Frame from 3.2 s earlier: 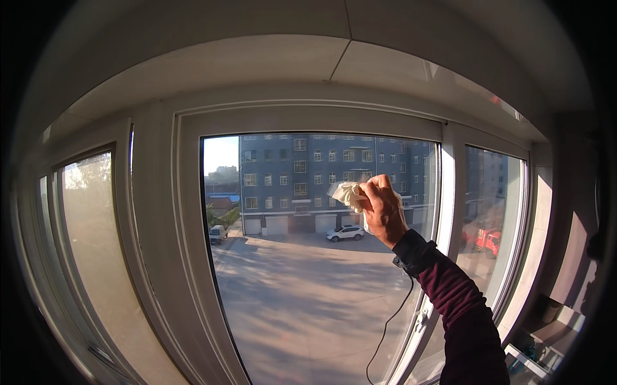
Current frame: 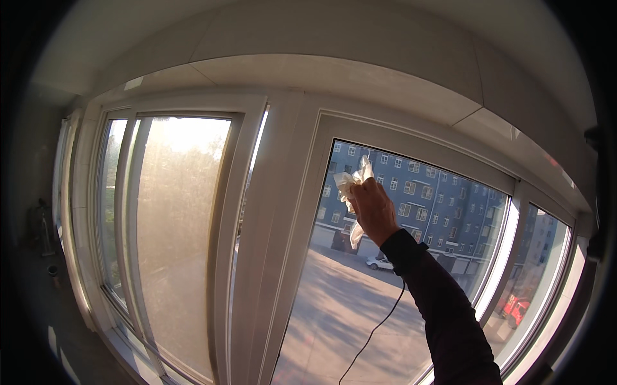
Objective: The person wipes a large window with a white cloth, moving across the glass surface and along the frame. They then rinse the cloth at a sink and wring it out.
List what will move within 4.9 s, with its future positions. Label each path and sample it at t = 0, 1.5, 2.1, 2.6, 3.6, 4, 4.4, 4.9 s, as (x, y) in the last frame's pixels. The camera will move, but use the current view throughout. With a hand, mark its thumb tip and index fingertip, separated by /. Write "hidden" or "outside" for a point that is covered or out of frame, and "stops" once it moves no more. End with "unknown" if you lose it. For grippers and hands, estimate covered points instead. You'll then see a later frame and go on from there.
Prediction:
crumpled white cloth: (354, 183) (295, 333) (321, 232) (285, 349) (300, 373) (394, 254) (348, 333) (354, 358)
right hand: (352, 204)/(355, 197) (294, 333)/(296, 333) (330, 241)/(326, 236) (293, 351)/(293, 351) (305, 375)/(304, 375) (397, 256)/(393, 247) (355, 337)/(349, 332) (361, 360)/(355, 358)

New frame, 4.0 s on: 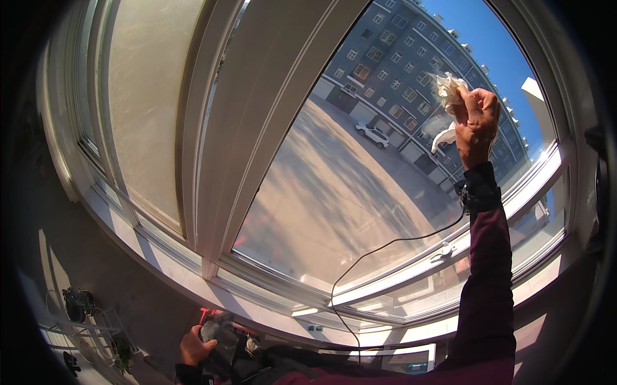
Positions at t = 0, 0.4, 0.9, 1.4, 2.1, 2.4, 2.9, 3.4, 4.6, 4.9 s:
crumpled white cloth: (449, 98) (353, 178) (346, 216) (334, 212) (450, 190) (385, 218) (358, 253) (430, 222) (415, 241) (342, 284)
right hand: (451, 103)/(453, 89) (359, 187)/(357, 177) (353, 221)/(348, 215) (339, 222)/(336, 217) (449, 198)/(456, 190) (385, 228)/(386, 221) (361, 258)/(361, 253) (430, 231)/(434, 224) (407, 250)/(417, 243) (339, 289)/(343, 288)

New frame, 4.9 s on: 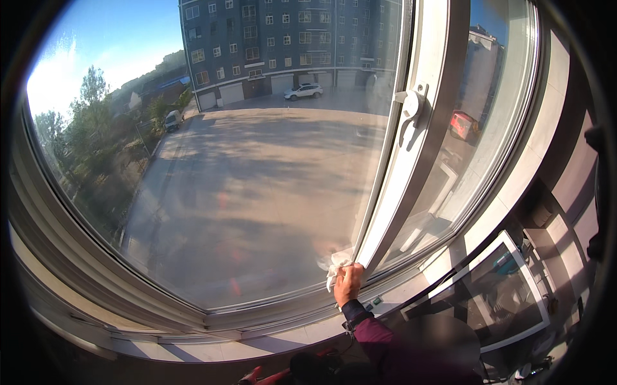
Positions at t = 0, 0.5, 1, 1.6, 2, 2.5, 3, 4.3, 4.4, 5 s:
crumpled white cloth: (337, 264) (328, 283) (337, 145) (301, 292) (340, 236) (331, 272) (300, 279) (237, 294) (217, 274) (232, 318)
right hand: (340, 271)/(342, 268) (330, 282)/(336, 278) (320, 172)/(346, 150) (303, 297)/(305, 295) (336, 244)/(347, 231) (330, 279)/(340, 270) (298, 281)/(309, 275) (254, 299)/(236, 298) (230, 279)/(215, 278) (237, 320)/(227, 316)

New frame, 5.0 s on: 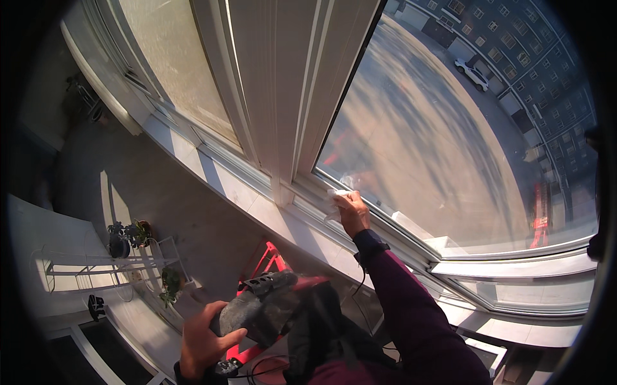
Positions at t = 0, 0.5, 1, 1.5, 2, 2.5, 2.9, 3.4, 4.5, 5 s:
crumpled white cloth: (337, 199) (410, 255) (397, 299) (375, 291) (420, 295) (391, 292) (374, 295) (366, 291) (367, 299) (377, 298)
left hand: (244, 332)/(226, 305) (262, 347)/(240, 314) (389, 298)/(387, 272) (358, 280)/(346, 269) (337, 276)/(331, 262) (349, 287)/(350, 279) (355, 289)/(361, 279) (361, 299)/(347, 268) (352, 312)/(354, 282) (363, 310)/(367, 290)
right hand: (338, 205)/(335, 193) (418, 254)/(404, 243) (407, 289)/(386, 273) (392, 305)/(394, 277) (427, 293)/(425, 279) (406, 295)/(407, 283) (397, 305)/(398, 297) (374, 307)/(379, 290) (383, 300)/(382, 278) (392, 302)/(389, 276)

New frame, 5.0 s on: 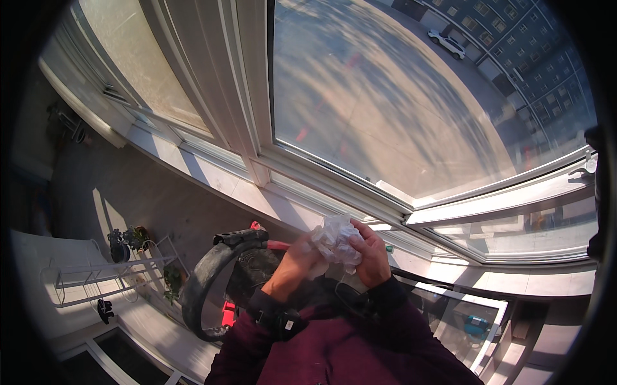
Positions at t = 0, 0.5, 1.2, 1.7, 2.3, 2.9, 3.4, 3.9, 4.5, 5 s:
crumpled white cloth: (337, 241) (342, 239) (334, 236) (369, 229) (359, 238) (350, 241) (325, 240) (358, 239) (375, 219) hidden
left hand: (326, 252)/(329, 235) (338, 262)/(338, 238) (325, 249)/(332, 226) (324, 239)/(316, 219) (330, 250)/(333, 249) (322, 251)/(323, 237) (324, 248)/(325, 228) (342, 258)/(329, 219) (339, 222)/(335, 194) (269, 221)/(257, 210)
right hand: (349, 240)/(348, 220) (354, 232)/(359, 214) (347, 235)/(345, 217) (388, 232)/(389, 214) (374, 235)/(380, 222) (379, 238)/(382, 230) (347, 250)/(363, 219) (363, 241)/(373, 227) (372, 216)/(378, 194) unknown

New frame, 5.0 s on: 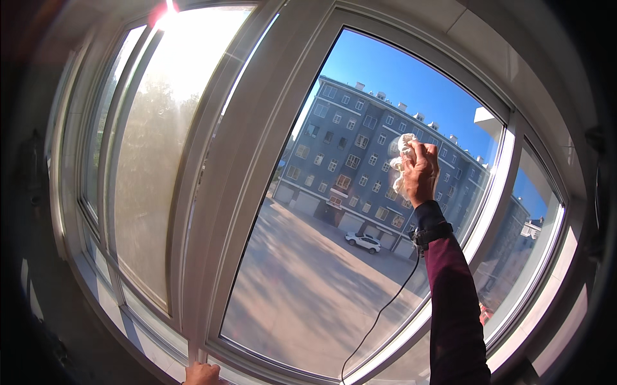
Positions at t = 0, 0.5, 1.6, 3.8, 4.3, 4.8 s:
crumpled white cloth: (403, 157) (280, 306) (306, 289) (357, 113) (248, 307) (332, 181)
left hand: (227, 381)/(217, 372) outside outside outside outside outside
right hand: (405, 157)/(410, 143) (283, 315)/(280, 307) (312, 298)/(309, 294) (365, 119)/(359, 101) (253, 308)/(245, 303) (331, 190)/(325, 173)

